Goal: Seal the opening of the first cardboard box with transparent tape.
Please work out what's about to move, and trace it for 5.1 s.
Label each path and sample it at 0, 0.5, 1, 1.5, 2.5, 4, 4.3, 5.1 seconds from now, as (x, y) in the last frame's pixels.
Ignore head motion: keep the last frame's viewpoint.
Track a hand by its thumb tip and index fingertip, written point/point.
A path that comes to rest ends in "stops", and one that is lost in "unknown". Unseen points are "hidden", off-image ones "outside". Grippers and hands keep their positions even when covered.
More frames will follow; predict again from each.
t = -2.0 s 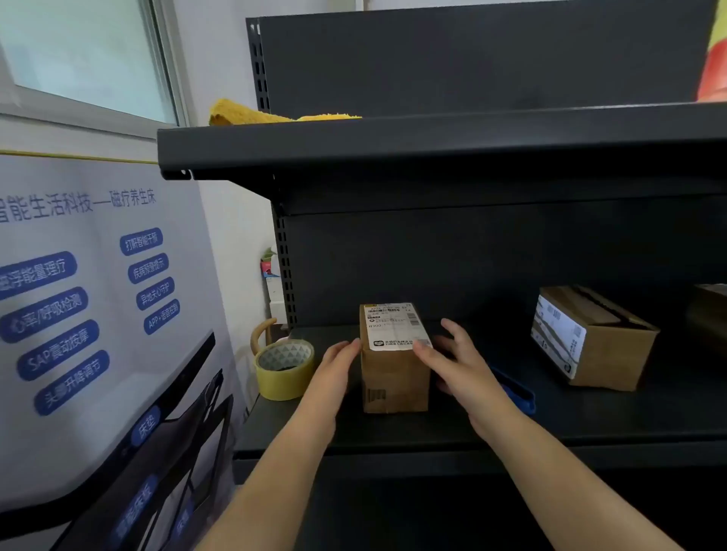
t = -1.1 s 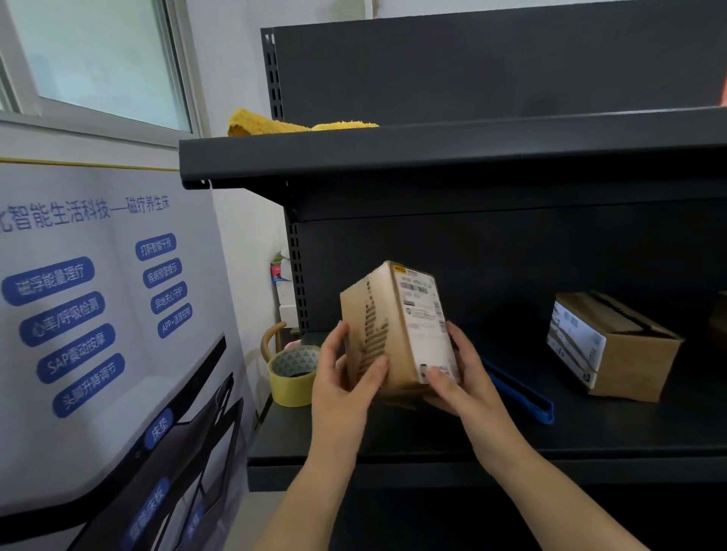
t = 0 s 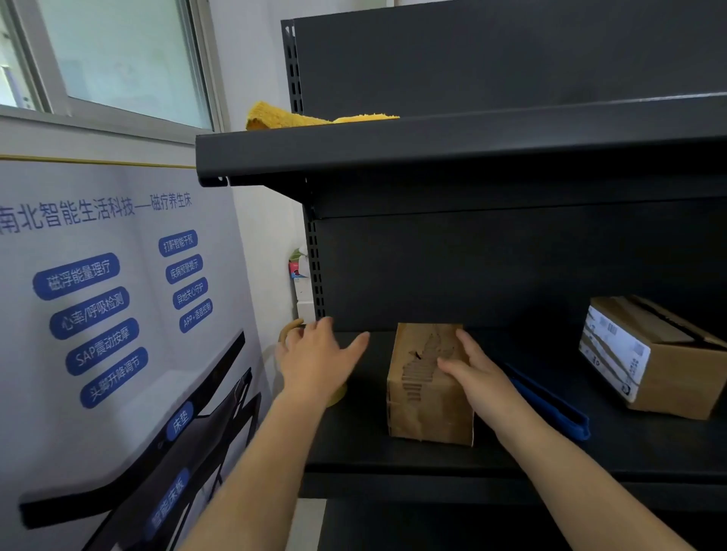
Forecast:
cardboard box with white label and black print: (429, 383) (426, 388) (423, 396) (427, 388) stops
roll of transparent yellowish tape: (336, 394) (316, 376) (301, 326) (307, 334) hidden (342, 333) (336, 352) (345, 381)
left hand: (364, 331)/(330, 318) (345, 370)/(333, 346) (347, 355)/(374, 323) (364, 356)/(389, 308) (343, 286)/(330, 305) (345, 328)/(324, 329) (348, 348)/(325, 352) (350, 350)/(354, 363)
right hand: (432, 352)/(451, 319) (460, 424)/(422, 340) (369, 347)/(396, 335) (372, 316)/(374, 338) (439, 297)/(451, 323) (512, 340)/(519, 366) (507, 358)/(515, 386) (427, 340)/(443, 283)

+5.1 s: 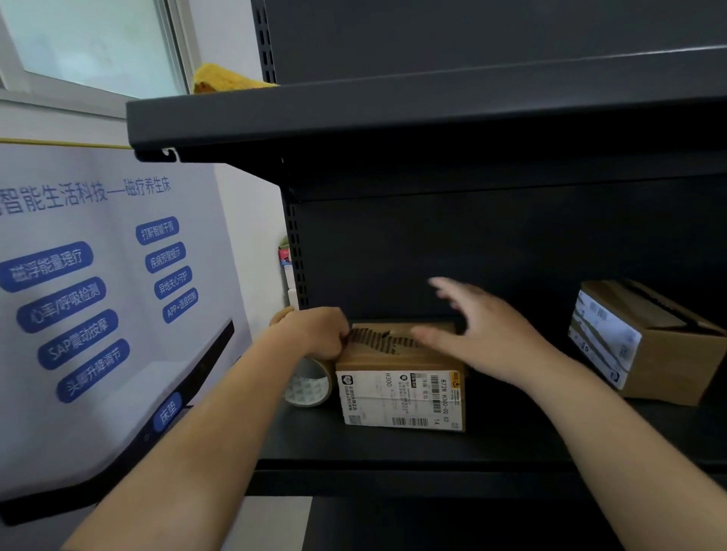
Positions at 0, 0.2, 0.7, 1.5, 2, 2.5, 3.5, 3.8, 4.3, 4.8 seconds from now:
cardboard box with white label and black print: (401, 378) (411, 392) (421, 373) (408, 367) (417, 379) (433, 368) (483, 365) (468, 379) (446, 385) (438, 380)
roll of transparent yellowish tape: (307, 381) (310, 389) (292, 350) (322, 338) (336, 346) (320, 355) (376, 349) (367, 335) (373, 332) (315, 386)
left hand: (332, 339)/(336, 353) (339, 352)/(339, 362) (312, 315)/(336, 314) (369, 311)/(376, 313) (374, 307)/(375, 314) (355, 315)/(338, 330) (425, 319)/(415, 332) (407, 293)/(405, 314) (390, 294)/(383, 315) (358, 349)/(338, 361)
right hand: (406, 330)/(426, 269) (365, 411)/(350, 316) (388, 378)/(359, 290) (410, 355)/(410, 290) (354, 343)/(371, 307) (394, 314)/(385, 282) (502, 309)/(478, 295) (500, 339)/(476, 322) (411, 392)/(412, 317) (406, 383)/(407, 321)

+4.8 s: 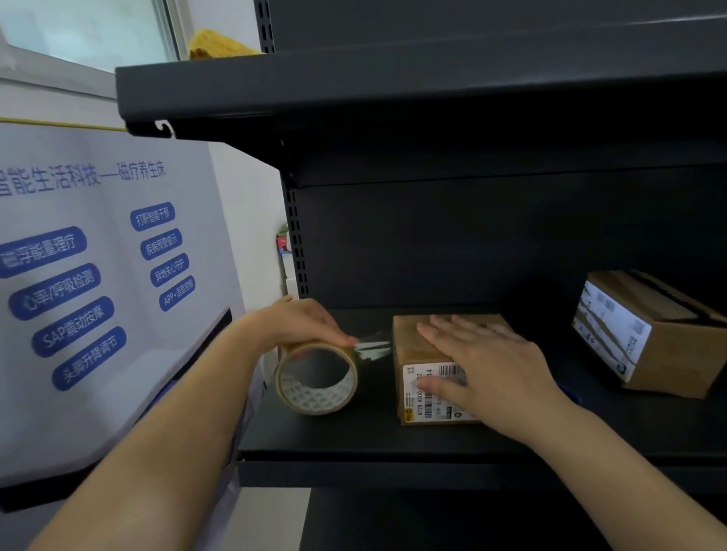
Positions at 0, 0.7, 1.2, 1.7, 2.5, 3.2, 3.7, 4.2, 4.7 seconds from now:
cardboard box with white label and black print: (443, 370) (452, 378) (430, 362) (440, 338) (440, 352) (428, 335) (448, 354) (444, 355) (419, 343)
roll of transparent yellowish tape: (317, 376) (331, 382) (302, 319) (320, 286) (352, 322) (316, 325) (328, 307) (312, 364) (332, 383)
left hand: (360, 339)/(340, 351) (377, 356)/(355, 358) (319, 277)/(316, 301) (362, 249)/(330, 273) (393, 294)/(382, 297) (350, 284)/(338, 311) (337, 273)/(322, 293) (353, 336)/(351, 339) (366, 352)/(382, 310)
right hand: (411, 374)/(411, 310) (373, 404)/(364, 348) (368, 341)/(354, 284) (415, 298)/(415, 258) (390, 345)/(385, 288) (412, 312)/(392, 259) (467, 338)/(442, 281) (471, 364)/(444, 316) (391, 316)/(430, 295)

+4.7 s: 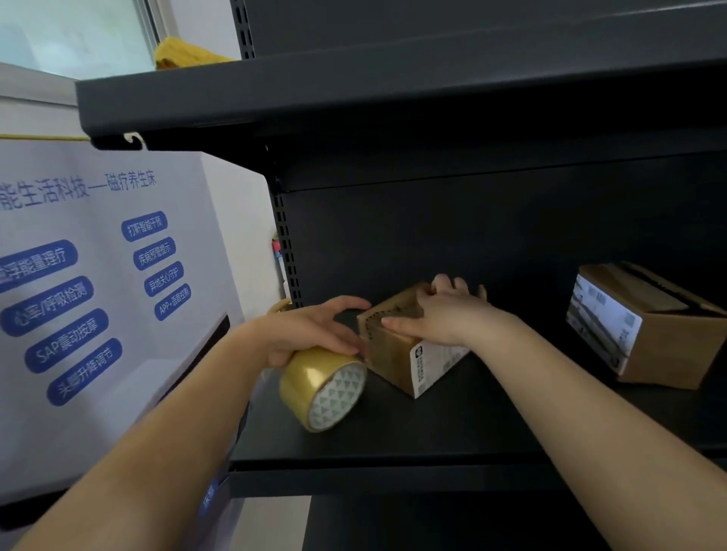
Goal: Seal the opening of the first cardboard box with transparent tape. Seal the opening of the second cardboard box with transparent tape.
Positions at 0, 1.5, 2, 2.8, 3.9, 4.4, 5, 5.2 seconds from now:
cardboard box with white label and black print: (411, 344) (573, 333) stops
roll of transparent yellowish tape: (324, 389) (366, 376) (366, 375) (366, 378) (270, 334) (481, 348) (579, 390) (586, 397)
cardboard box with a small hole: (645, 324) (645, 324) (645, 324) (645, 324) (645, 324) (645, 324) (645, 324) (664, 322)
blue utility knife: hidden (404, 306) (434, 315) (552, 364) (506, 347) outside outside outside
left hand: (357, 356)/(373, 313) (382, 335)/(380, 301) (380, 334)/(379, 300) (382, 337)/(379, 299) (255, 284)/(260, 284) (484, 288)/(466, 271) (572, 328)/(596, 320) (581, 335)/(605, 326)
right hand: (382, 318)/(421, 295) (415, 315)/(412, 312) (445, 320)/(446, 316) (364, 305)/(368, 285) (497, 370)/(501, 336) outside outside (685, 278)/(658, 245)

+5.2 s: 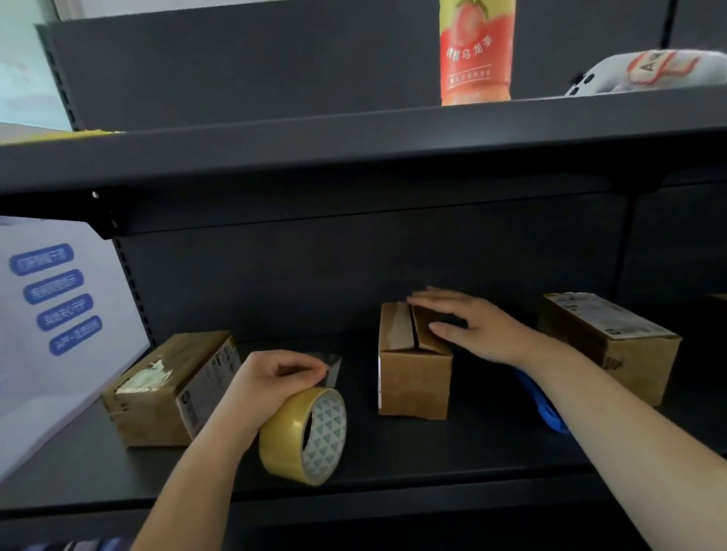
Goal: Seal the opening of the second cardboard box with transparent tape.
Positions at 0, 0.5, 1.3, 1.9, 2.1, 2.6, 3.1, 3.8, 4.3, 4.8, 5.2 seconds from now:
roll of transparent yellowish tape: (303, 435) (284, 433) (283, 398) (309, 347) (288, 339) (297, 309) (272, 323) (286, 350) (302, 392) (305, 399) (285, 399)
cardboard box with a small hole: (415, 359) (409, 378) (414, 372) (414, 372) (414, 372) (414, 372) (414, 372) (414, 372) (414, 372) (414, 372) (405, 379)
cardboard box with label on top: (611, 344) (611, 344) (611, 344) (611, 344) (611, 344) (611, 344) (611, 344) (611, 344) (611, 344) (617, 340) (596, 345)
left hand: (323, 375)/(330, 367) (310, 370)/(318, 362) (333, 352)/(342, 344) (286, 342)/(310, 339) (257, 312)/(266, 335) (294, 275)/(295, 289) (308, 288)/(284, 302) (327, 320)/(310, 335) (340, 360)/(325, 375) (346, 371)/(331, 378) (328, 366)/(313, 379)
right hand: (426, 320)/(405, 291) (386, 324)/(403, 314) (314, 334)/(337, 350) (298, 269)/(311, 293) (326, 261)/(337, 279) (412, 256)/(416, 274) (455, 270)/(465, 284) (469, 305)/(478, 321) (473, 332)/(473, 353) (484, 277)/(481, 306) (344, 379)/(344, 325)

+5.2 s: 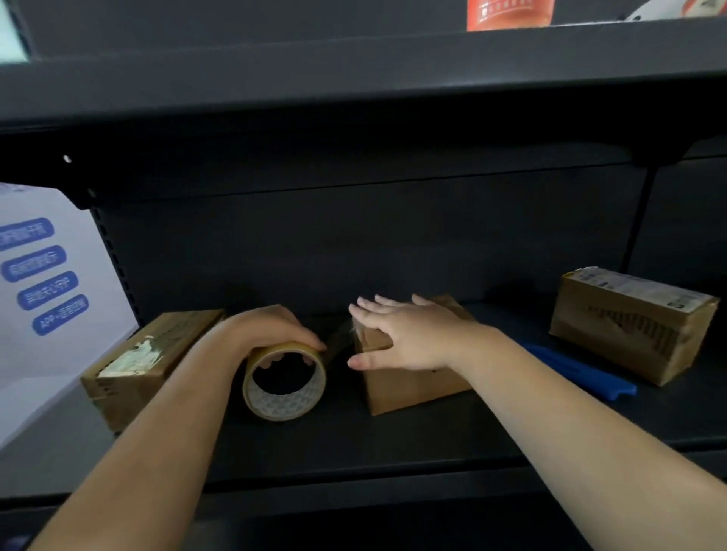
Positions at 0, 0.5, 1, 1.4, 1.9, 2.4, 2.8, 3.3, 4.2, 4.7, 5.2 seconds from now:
roll of transparent yellowish tape: (284, 381) (287, 381) (285, 382) (272, 360) (346, 353) (346, 354) (290, 344) (283, 358) (311, 330) (292, 337) (339, 351)
cardboard box with a small hole: (415, 360) (416, 357) (413, 361) (415, 334) (439, 343) (438, 351) (417, 335) (426, 350) (419, 346) (418, 342) (428, 349)
left hand: (329, 346)/(313, 360) (327, 337)/(316, 357) (324, 332)/(304, 366) (300, 319)/(286, 336) (381, 314)/(365, 326) (385, 313)/(371, 325) (330, 300)/(321, 320) (329, 323)/(304, 341) (309, 289)/(303, 312) (325, 304)/(321, 319) (374, 317)/(369, 327)
right hand: (347, 359)/(346, 303) (404, 361)/(428, 289) (358, 382)/(327, 306) (388, 318)/(364, 250) (445, 323)/(432, 286) (379, 357)/(358, 302) (380, 318)/(354, 251) (436, 337)/(411, 281) (370, 342)/(338, 276) (418, 312)/(404, 278) (379, 348)/(342, 269)

